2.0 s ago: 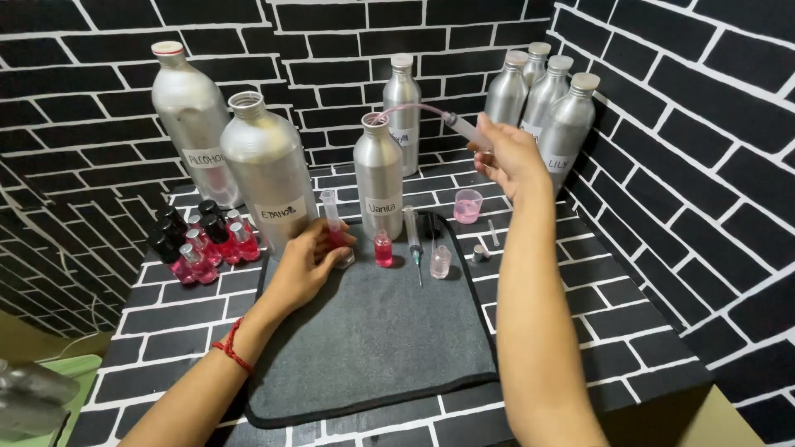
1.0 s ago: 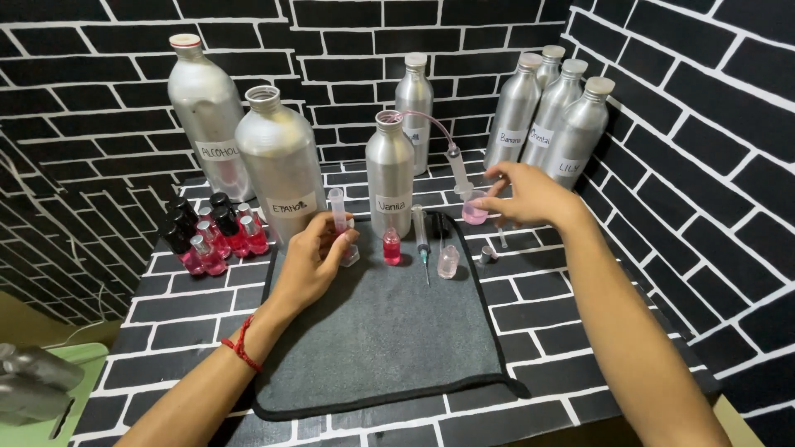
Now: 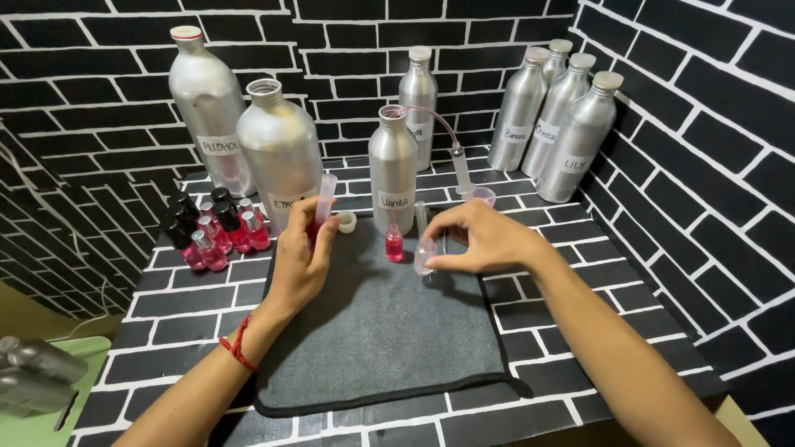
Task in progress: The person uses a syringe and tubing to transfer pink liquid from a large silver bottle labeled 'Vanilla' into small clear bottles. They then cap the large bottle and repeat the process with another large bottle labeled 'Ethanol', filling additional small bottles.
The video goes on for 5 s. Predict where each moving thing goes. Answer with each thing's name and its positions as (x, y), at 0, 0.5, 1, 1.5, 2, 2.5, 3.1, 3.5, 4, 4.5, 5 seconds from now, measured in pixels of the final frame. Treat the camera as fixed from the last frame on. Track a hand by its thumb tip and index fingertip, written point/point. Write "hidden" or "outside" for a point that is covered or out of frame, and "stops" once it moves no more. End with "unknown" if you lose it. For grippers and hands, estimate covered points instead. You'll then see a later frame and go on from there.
clear plastic graduated cylinder: (322, 214) (346, 232) (363, 228) (373, 205) (379, 203) stops
small clear glass bottle: (425, 256) (412, 264) (412, 246) (412, 221) stops
left hand: (332, 221)/(328, 205) (355, 240)/(359, 221) (361, 232)/(369, 217) (367, 209)/(379, 195) (370, 206)/(383, 193) (362, 209)/(383, 192) stops
right hand: (430, 269)/(429, 249) (414, 275)/(410, 257) (414, 257)/(414, 240) (410, 234)/(410, 214) (409, 230)/(410, 209) (407, 231)/(412, 211) (407, 232)/(412, 211) stops

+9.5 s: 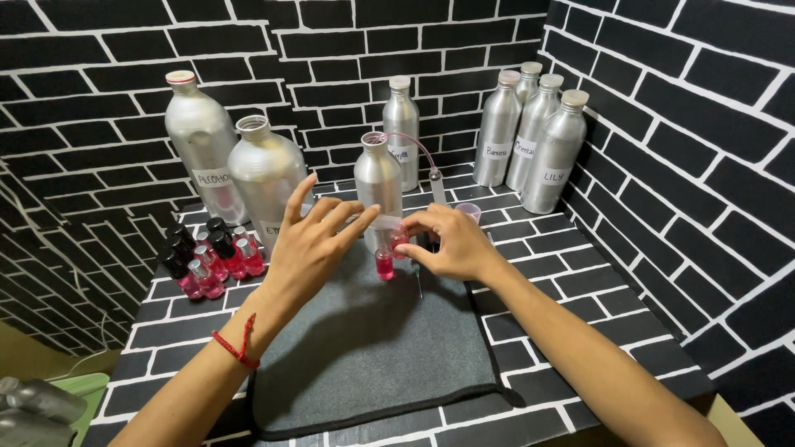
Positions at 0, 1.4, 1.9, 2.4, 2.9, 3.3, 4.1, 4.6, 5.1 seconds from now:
clear plastic graduated cylinder: (361, 217) (359, 214) (359, 214) (359, 214) (359, 214) (362, 225) (346, 235) (335, 256) (335, 256)
small clear glass bottle: (400, 242) (399, 244) (400, 244) (400, 245) (400, 245) (400, 244) (409, 263) (405, 269) (404, 269)
left hand: (351, 223)/(372, 210) (354, 224)/(374, 210) (355, 223)/(374, 210) (353, 221)/(374, 210) (356, 222)/(373, 211) (354, 227)/(373, 214) (357, 243)/(350, 207) (343, 255)/(330, 219) (345, 258)/(341, 237)
right hand: (398, 250)/(401, 234) (398, 253)/(401, 233) (399, 253)/(399, 234) (399, 253)/(399, 235) (399, 253)/(400, 236) (396, 254)/(400, 237) (405, 276)/(410, 255) (407, 267)/(410, 249) (431, 205)/(445, 198)

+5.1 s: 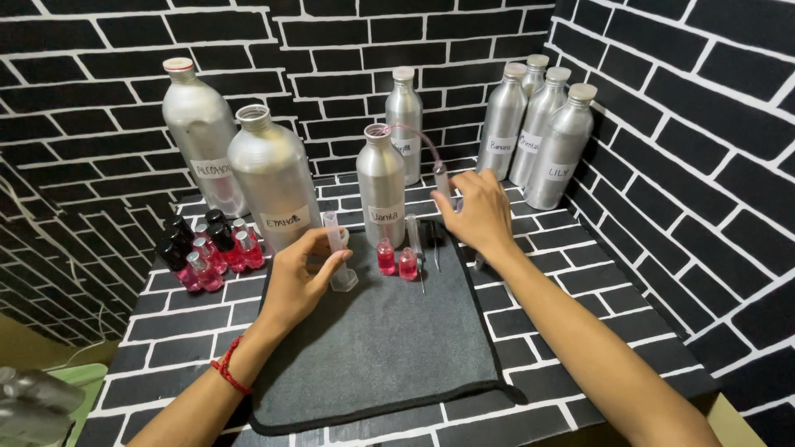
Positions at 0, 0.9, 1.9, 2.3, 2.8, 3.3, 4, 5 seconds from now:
plastic syringe with tubing: (443, 185) (462, 176) (448, 179) (453, 181) (437, 191) (438, 159) (434, 158) (423, 155)
clear plastic graduated cylinder: (337, 250) (331, 247) (327, 246) (327, 245) (325, 245) (329, 250) (341, 265) (351, 265)
left hand: (347, 251)/(343, 230) (341, 248)/(343, 227) (335, 245)/(339, 223) (335, 246)/(340, 226) (331, 246)/(339, 227) (333, 259)/(347, 248) (350, 258)/(367, 258) (358, 254)/(378, 252)
right hand: (434, 199)/(448, 192) (459, 187)/(456, 174) (454, 188)/(448, 172) (458, 189)/(448, 174) (438, 200)/(429, 187) (454, 151)/(436, 152) (450, 146)/(427, 144) (434, 125)/(442, 123)

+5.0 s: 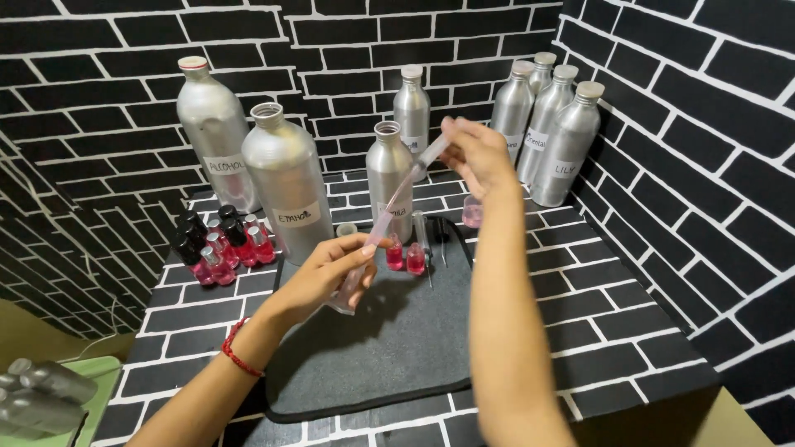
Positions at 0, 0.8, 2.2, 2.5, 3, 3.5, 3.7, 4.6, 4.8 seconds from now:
plastic syringe with tubing: (434, 150) (450, 156) (448, 149) (454, 149) (448, 150) (457, 144) (463, 150) (490, 152) (470, 168)
clear plastic graduated cylinder: (364, 258) (354, 257) (357, 257) (357, 256) (355, 254) (352, 253) (352, 252) (337, 215) (333, 191)
left hand: (371, 247)/(390, 246) (364, 244)/(382, 245) (369, 252)/(382, 242) (368, 257)/(376, 239) (364, 255)/(371, 236) (363, 253)/(367, 235) (364, 254)/(369, 236) (354, 214)/(343, 190) (351, 190)/(335, 169)
right hand: (445, 121)/(452, 118) (467, 126)/(458, 139) (469, 124)/(447, 119) (500, 119)/(459, 116) (493, 107)/(459, 101) (491, 111)/(464, 101) (518, 118)/(479, 107) (499, 113)/(502, 113) (462, 133)/(464, 134)

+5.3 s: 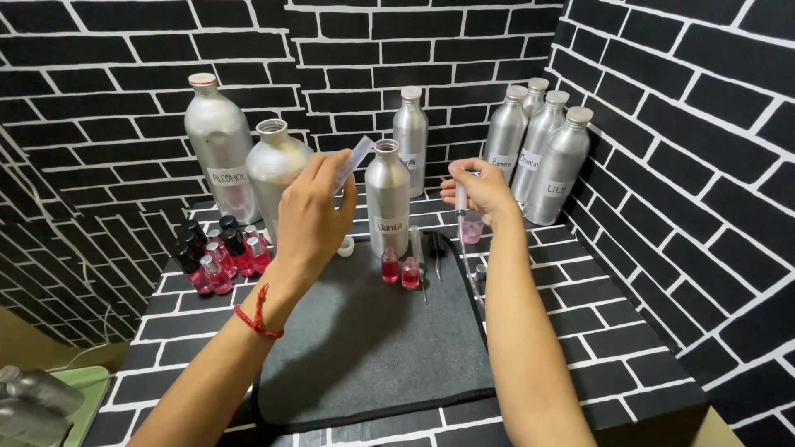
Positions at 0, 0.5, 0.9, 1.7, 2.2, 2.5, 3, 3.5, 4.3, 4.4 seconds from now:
clear plastic graduated cylinder: (343, 171) (363, 147) (369, 146) (369, 143) (361, 152) (347, 244) (354, 255) stops
left hand: (349, 179)/(351, 155) (338, 169)/(355, 143) (337, 167)/(356, 137) (338, 163)/(358, 130) (340, 169)/(358, 129) (360, 247)/(344, 222) (325, 191)/(339, 180) (325, 236)/(359, 204) (334, 242)/(347, 225) (333, 257)/(337, 254)

